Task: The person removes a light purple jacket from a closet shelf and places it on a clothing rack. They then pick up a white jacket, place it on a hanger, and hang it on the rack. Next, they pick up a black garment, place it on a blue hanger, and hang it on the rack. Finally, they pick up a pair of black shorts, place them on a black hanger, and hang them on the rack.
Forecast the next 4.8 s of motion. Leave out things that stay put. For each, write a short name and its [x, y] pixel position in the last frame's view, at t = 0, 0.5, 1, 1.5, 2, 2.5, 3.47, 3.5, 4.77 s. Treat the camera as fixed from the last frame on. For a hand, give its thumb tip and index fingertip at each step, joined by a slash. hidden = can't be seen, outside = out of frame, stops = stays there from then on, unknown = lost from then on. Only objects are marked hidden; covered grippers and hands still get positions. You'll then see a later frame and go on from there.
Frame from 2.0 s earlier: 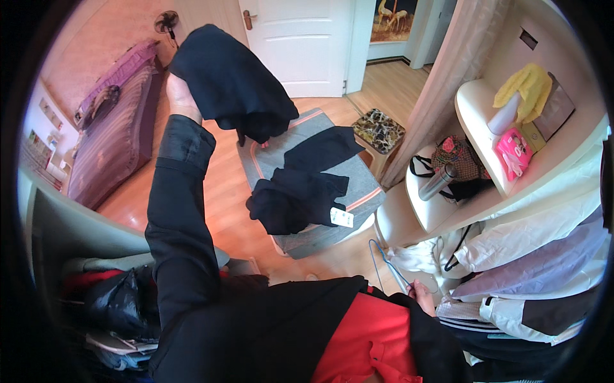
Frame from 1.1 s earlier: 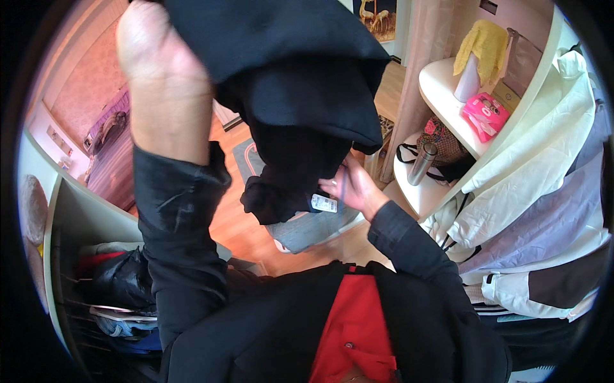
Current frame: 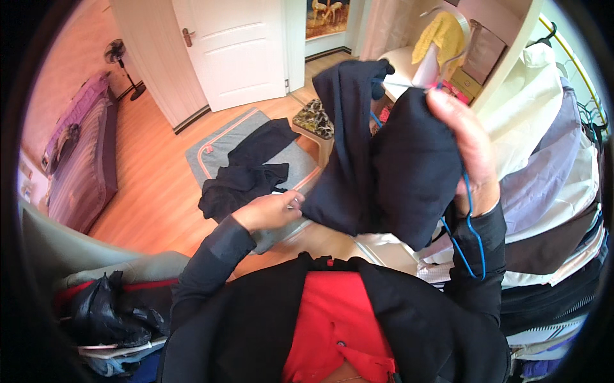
black trousers: [384, 158] [355, 220] [289, 221] [332, 198] [311, 190] [288, 191] [270, 188] [276, 189] [339, 184]
blue wire hanger: [451, 187] [408, 240] [401, 263] [388, 180] [292, 196] [392, 111] [284, 144] [298, 145] [370, 127]
left hand: [301, 210]/[305, 196] [375, 241]/[377, 202] [216, 174]/[207, 164] [254, 169]/[255, 156] [205, 118]/[204, 101] [165, 125]/[156, 124] [139, 80]/[134, 86] [150, 88]/[144, 93] [255, 99]/[253, 95]
right hand: [432, 96]/[409, 89] [378, 195]/[373, 207] [382, 233]/[382, 242] [424, 190]/[413, 205] [403, 148]/[394, 185] [467, 101]/[454, 125] [370, 151]/[365, 183] [378, 144]/[373, 175] [417, 110]/[413, 123]

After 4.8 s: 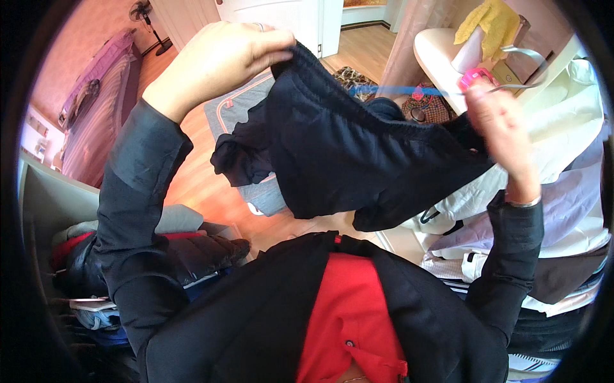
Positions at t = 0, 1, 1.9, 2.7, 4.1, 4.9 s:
black trousers: [360, 153] [404, 137] [367, 188] [363, 176] [389, 210] [365, 193]
blue wire hanger: [403, 96] hidden [372, 154] [370, 118] [375, 159] [382, 152]
left hand: [276, 49]/[275, 45] [339, 16]/[349, 17] [278, 135]/[310, 121] [295, 120]/[293, 107] [315, 145]/[295, 141] [345, 121]/[329, 115]
right hand: [458, 86]/[452, 102] [504, 26]/[484, 37] [448, 186]/[442, 183] [465, 173]/[468, 157] [447, 216]/[446, 198] [426, 218]/[440, 216]

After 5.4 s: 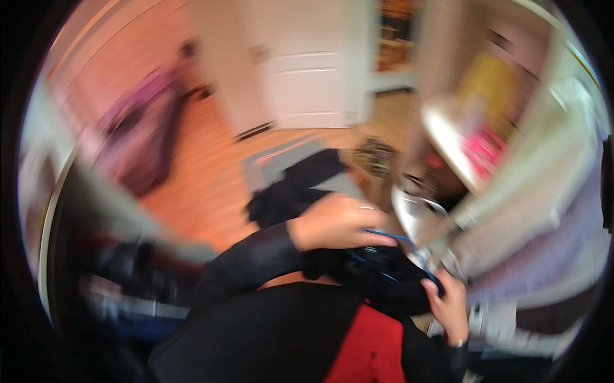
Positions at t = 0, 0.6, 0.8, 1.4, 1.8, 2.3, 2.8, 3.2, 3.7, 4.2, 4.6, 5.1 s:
black trousers: [374, 276] [322, 263] [303, 264] [279, 300] [267, 314] [289, 293] [305, 258] [319, 243] [359, 317] outside outside outside
blue wire hanger: [398, 254] [328, 224] [329, 215] [298, 243] [277, 248] [308, 232] [314, 200] [330, 206] [372, 292] [429, 382] outside outside
blue track pants on pink hanger: hidden outside outside outside [154, 372] [166, 379] outside stops
left hand: [382, 247]/[361, 229] [257, 241]/[237, 229] [262, 271]/[232, 261] outside [159, 347]/[148, 352] [187, 366]/[180, 365] outside/[230, 381] [249, 324]/[251, 321] [272, 271]/[275, 270] [348, 277]/[351, 278] [477, 336]/[479, 336] [566, 325]/[571, 313]
right hand: [422, 283]/[429, 282] [398, 225]/[400, 220] [389, 216]/[389, 211] [355, 237]/[354, 225] [334, 257]/[338, 243] [372, 250]/[375, 238] [382, 210]/[381, 207] [387, 230]/[390, 224] [408, 337]/[417, 331] outside outside unknown

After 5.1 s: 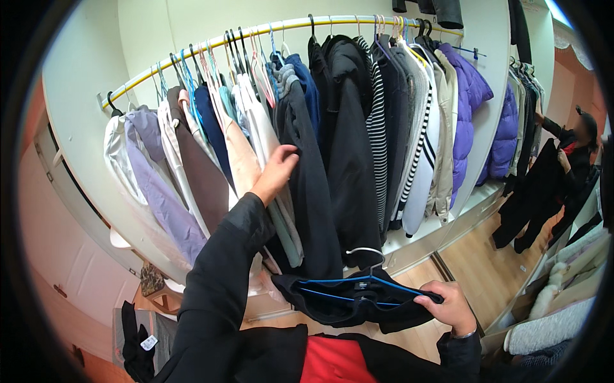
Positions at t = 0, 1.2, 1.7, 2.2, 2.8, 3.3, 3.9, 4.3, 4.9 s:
black trousers: [355, 302] [330, 276] [325, 286] [304, 292] [298, 331] [287, 352] [259, 345] [242, 345] outside
blue wire hanger: [365, 285] [361, 222] [331, 237] [296, 267] [288, 319] [279, 345] [226, 350] [217, 363] outside
left hand: [296, 157]/[294, 149] [238, 189]/[230, 170] [238, 196]/[232, 176] [211, 239]/[243, 250] [241, 332]/[240, 324] [244, 367]/[232, 366] [215, 382]/outside outside unknown
right hand: [414, 301]/[421, 294] [405, 266]/[418, 266] [377, 284]/[390, 281] [345, 295]/[356, 289] [336, 328]/[340, 323] [326, 332]/[326, 325] [260, 324]/[259, 318] [229, 329]/[228, 321] [178, 354]/[177, 350]

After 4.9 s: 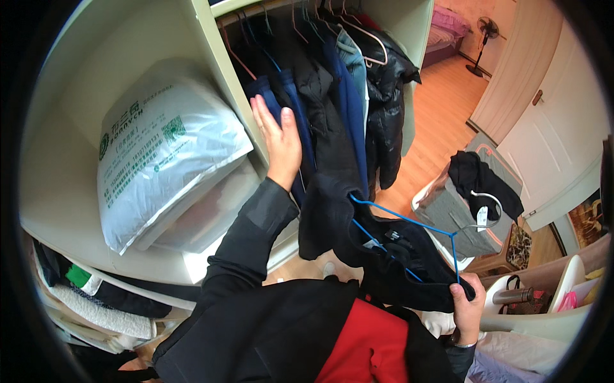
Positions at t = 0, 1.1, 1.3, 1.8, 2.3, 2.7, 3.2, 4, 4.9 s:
black trousers: [374, 244] [384, 186] [377, 169] [347, 115] [289, 114] [275, 127] [297, 84] stops
blue wire hanger: [427, 239] [405, 168] [386, 144] [350, 56] [262, 64] hidden hidden hidden hidden
black trousers with white tag: [482, 184] [482, 184] [482, 184] [482, 184] [482, 184] [482, 184] [482, 184] [482, 184] [485, 166]
blue track pants on pink hanger: [271, 115] [323, 104] [331, 104] [312, 96] stops
left hand: [291, 111]/[261, 96] [324, 57]/[299, 37] [329, 55]/[299, 40] [300, 85]/[285, 58] [286, 184]/[276, 161] [275, 217]/[271, 200] [297, 221]/[298, 211] [391, 192]/[394, 189] [443, 174]/[442, 170]
right hand: [450, 285]/[455, 282] [443, 195]/[444, 193] [430, 174]/[429, 170] [397, 106]/[390, 102] [274, 86]/[276, 79] [244, 84]/[252, 74] [254, 112]/[263, 99] [419, 240]/[414, 245] [459, 182]/[463, 184]

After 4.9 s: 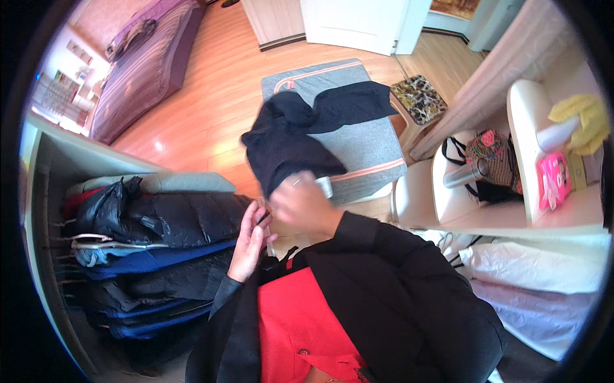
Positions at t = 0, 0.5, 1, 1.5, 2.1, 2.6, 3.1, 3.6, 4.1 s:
black trousers with white tag: [293, 144] [259, 205] [232, 224] [266, 220] [285, 255] [279, 242] [248, 219] [235, 185] [277, 200]
left hand: [262, 229]/[260, 210] [228, 227]/[234, 215] [181, 233]/[192, 224] [151, 231]/[152, 224] [247, 255]/[256, 240] [224, 243]/[224, 225] [160, 219]/[162, 203] [141, 205]/[142, 189] [230, 261]/[226, 241]
right hand: [287, 198]/[292, 195] [287, 229]/[283, 214] [291, 205]/[288, 196] [307, 240]/[306, 239] [277, 272]/[288, 228] [378, 178]/[367, 165] [352, 73]/[347, 67] [323, 41]/[310, 41] [288, 109]/[277, 105]

